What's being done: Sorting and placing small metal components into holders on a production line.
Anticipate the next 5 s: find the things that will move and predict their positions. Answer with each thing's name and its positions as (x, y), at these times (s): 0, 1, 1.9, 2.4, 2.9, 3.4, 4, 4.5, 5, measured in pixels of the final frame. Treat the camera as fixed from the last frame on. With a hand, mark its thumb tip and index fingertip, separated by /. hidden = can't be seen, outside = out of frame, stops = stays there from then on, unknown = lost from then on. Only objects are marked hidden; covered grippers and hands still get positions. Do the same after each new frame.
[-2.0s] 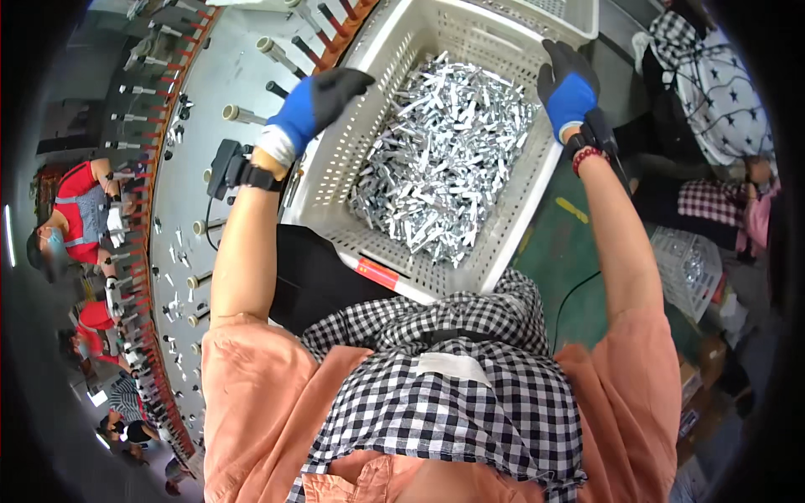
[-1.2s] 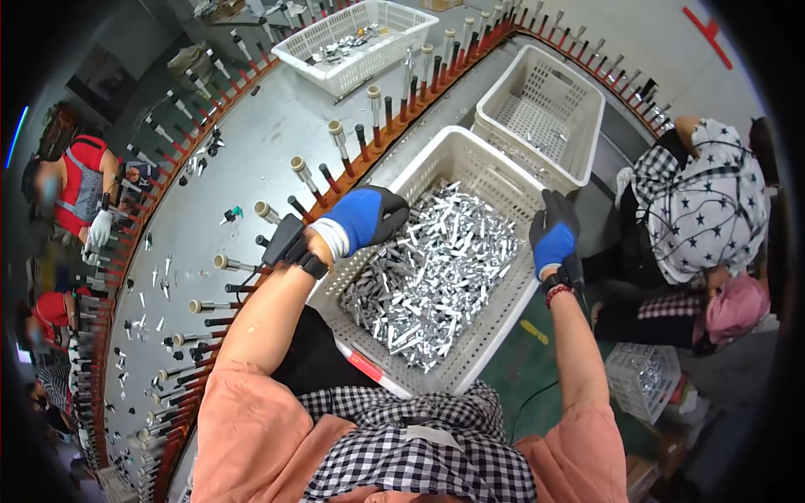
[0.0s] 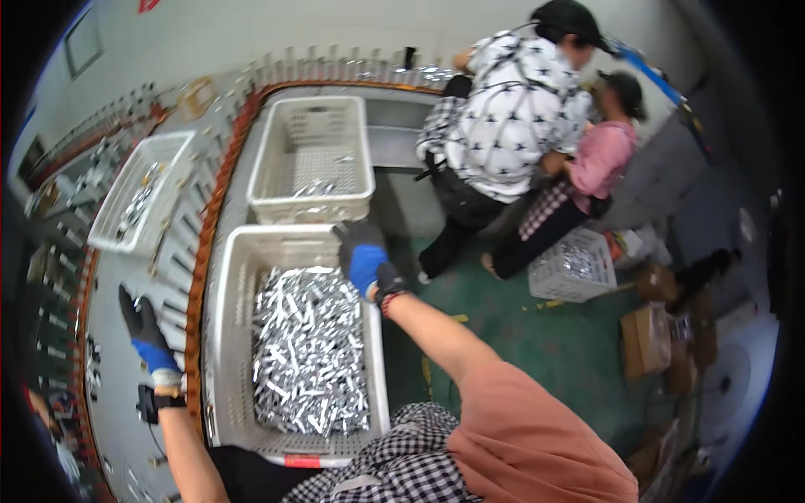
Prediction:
left hand: (142, 300)/(124, 287) (210, 310)/(215, 298) (168, 314)/(169, 298) (152, 277)/(143, 261) (220, 297)/(214, 318) (271, 363)/(272, 359) (262, 376)/(263, 377) (264, 378)/(264, 379) (287, 360)/(285, 352)
right hand: (345, 251)/(337, 230) (344, 247)/(338, 227) (354, 243)/(346, 237) (359, 235)/(349, 220) (369, 235)/(361, 222) (348, 245)/(345, 226) (341, 243)/(340, 225) (340, 241)/(340, 227) (373, 235)/(366, 221)

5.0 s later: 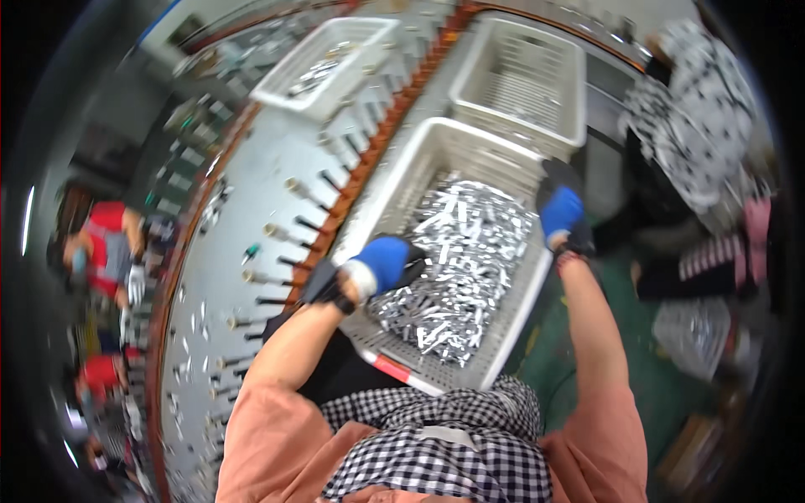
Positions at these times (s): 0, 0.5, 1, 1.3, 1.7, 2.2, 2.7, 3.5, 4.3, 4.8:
silver pump head: hidden hidden hidden hidden hidden hidden hidden hidden (300, 134) (302, 177)
left hand: (418, 265)/(419, 257) (373, 211)/(373, 191) (375, 219)/(367, 206) (376, 220)/(366, 209) (374, 210)/(361, 201) (375, 209)/(360, 199) (373, 206)/(363, 197) (375, 210)/(363, 199) (306, 171)/(314, 160) (272, 151)/(292, 170)
right hand: (547, 180)/(544, 163) (537, 175)/(534, 159) (535, 170)/(531, 154) (534, 173)/(531, 157) (530, 161)/(527, 146) (533, 161)/(529, 147) (533, 159)/(530, 146) (535, 159)/(532, 147) (536, 159)/(531, 145) (531, 158)/(526, 144)

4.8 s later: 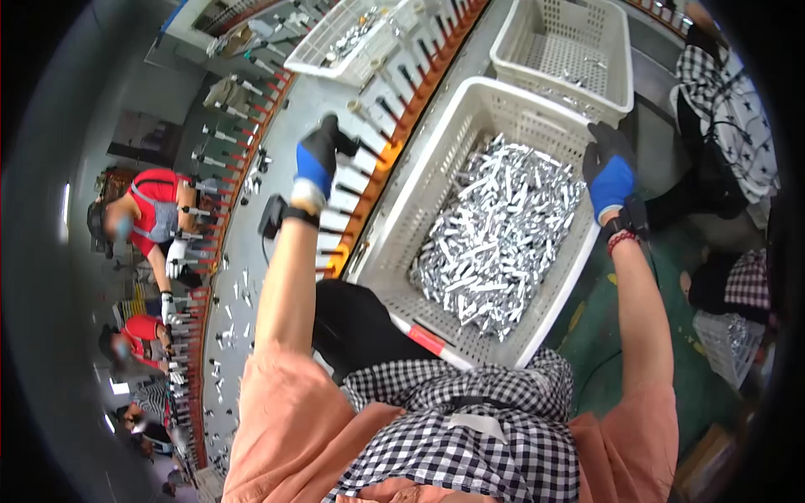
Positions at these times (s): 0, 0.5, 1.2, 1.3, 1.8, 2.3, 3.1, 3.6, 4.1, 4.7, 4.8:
silver pump head: (343, 146) (335, 188) (322, 280) (300, 277) (342, 278) (381, 311) hidden hidden hidden hidden hidden
silver pump head: hidden (349, 64) (310, 129) (314, 139) (376, 287) (407, 342) hidden hidden hidden hidden hidden
left hand: (308, 121)/(332, 138) (353, 202)/(348, 224) (323, 292)/(299, 249) (301, 288)/(274, 250) (356, 297)/(293, 248) (394, 330)/(325, 275) (427, 302)/(418, 269) (483, 331)/(487, 315) (482, 339)/(484, 327) (348, 243)/(355, 219) (333, 232)/(343, 210)
right hand: (591, 138)/(587, 121) (595, 140)/(590, 122) (312, 139)/(314, 118) (315, 153)/(314, 142) (396, 279)/(374, 224) (422, 307)/(408, 254) (480, 268)/(483, 224) (496, 258)/(495, 246) (502, 252)/(500, 244) (507, 254)/(505, 251) (512, 256)/(508, 247)

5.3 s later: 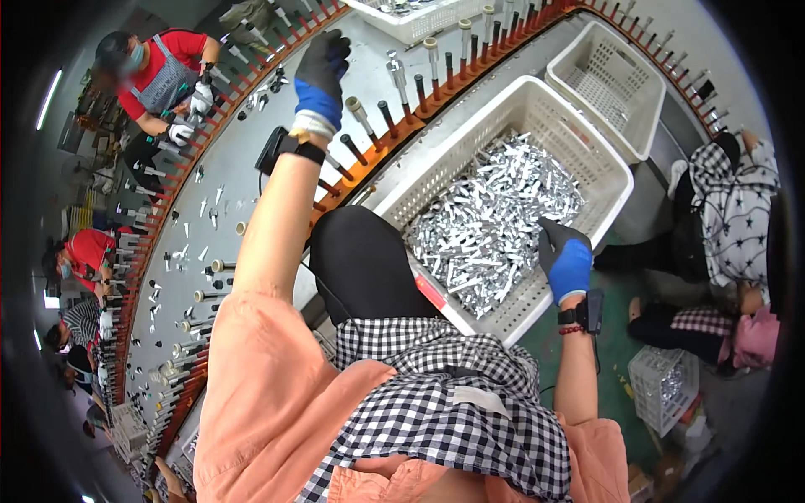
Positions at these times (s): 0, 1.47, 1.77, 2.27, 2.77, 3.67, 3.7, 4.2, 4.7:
silver pump head: hidden hidden hidden hidden hidden (420, 60) (420, 60) (360, 95) (464, 172)
left hand: (320, 37)/(339, 32) (454, 226)/(452, 217) (446, 223)/(441, 219) (447, 223)/(434, 221) (447, 219)/(435, 213) (361, 112)/(366, 134) (384, 135)/(381, 150) (364, 63)/(372, 79) (451, 131)/(475, 162)
right hand: (548, 234)/(545, 222) (510, 197)/(529, 189) (427, 242)/(442, 231) (455, 297)/(462, 278) (494, 267)/(499, 263) (589, 204)/(591, 193) (590, 205)/(591, 194) (589, 205)/(587, 192) (519, 211)/(526, 185)

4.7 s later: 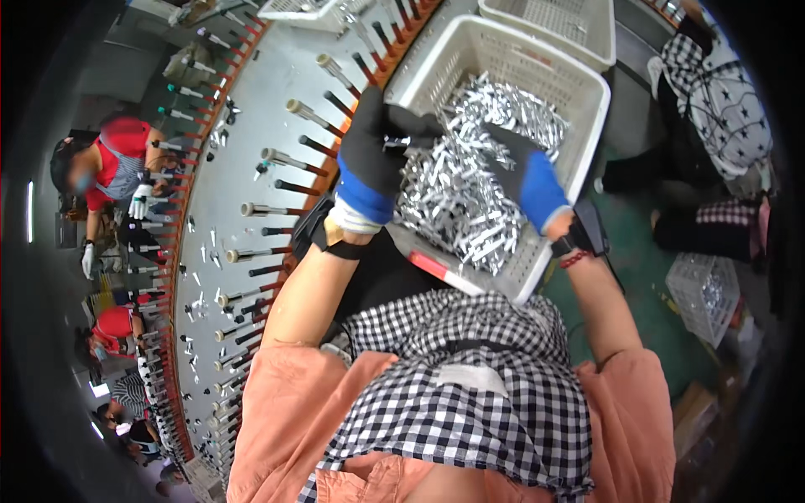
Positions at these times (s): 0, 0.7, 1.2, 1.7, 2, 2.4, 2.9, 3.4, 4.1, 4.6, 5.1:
silver pump head: (402, 141) (511, 161) (525, 166) (510, 149) (507, 150) (468, 130) (468, 112) (505, 109) hidden hidden hidden
silver pump head: hidden hidden hidden hidden hidden (317, 52) (317, 52) (386, 100) hidden hidden hidden
left hand: (382, 103)/(421, 125) (256, 55)/(267, 41) (314, 87)/(323, 116) (273, 59)/(299, 48) (312, 78)/(327, 101) (274, 123)/(292, 145) (263, 108)/(266, 89) (386, 93)/(385, 82) (469, 125)/(460, 131) (496, 155)/(485, 151) (311, 298)/(300, 298)
right hand: (495, 157)/(495, 128) (483, 164)/(477, 156) (498, 161)/(488, 141) (487, 157)/(475, 142) (486, 162)/(478, 146) (460, 138)/(456, 121) (462, 133)/(456, 118) (500, 140)/(488, 125) (292, 249)/(254, 190) (444, 121)/(425, 96) (536, 118)/(527, 100)

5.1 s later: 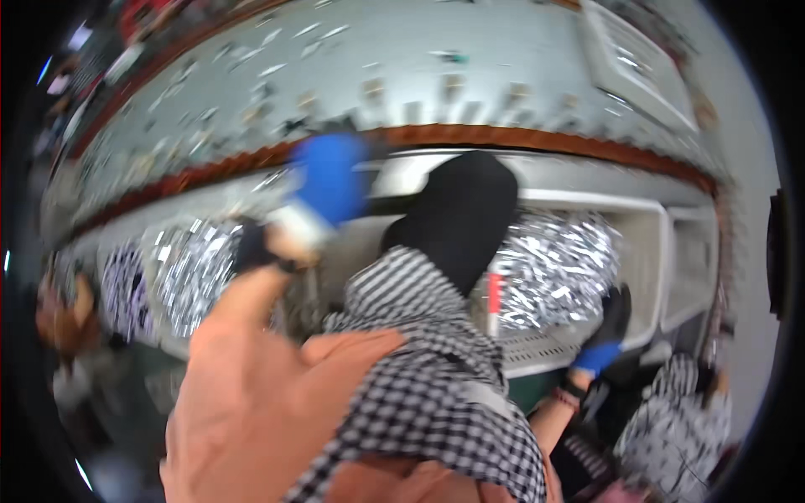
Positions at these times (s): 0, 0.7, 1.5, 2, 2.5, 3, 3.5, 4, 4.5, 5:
silver pump head: (268, 181) (264, 190) (199, 184) hidden hidden hidden hidden hidden hidden hidden
silver pump head: hidden hidden hidden hidden hidden hidden hidden (627, 104) (565, 66) (600, 197)
left hand: (358, 187)/(348, 176) (272, 195)/(249, 194) (212, 187)/(197, 195) (179, 269)/(160, 286) (398, 80)/(389, 71) (483, 222)/(504, 202) (507, 321)/(531, 303) (593, 149)/(594, 144) (585, 52)/(583, 73) (624, 171)/(609, 208)
right hand: (619, 295)/(624, 279) (606, 116)/(582, 101) (639, 188)/(620, 199) (631, 290)/(631, 287) (626, 275)/(626, 276) (623, 272)/(621, 270) (617, 284)/(617, 279) (621, 290)/(621, 284) (620, 285)/(621, 281) (620, 282)/(619, 281)

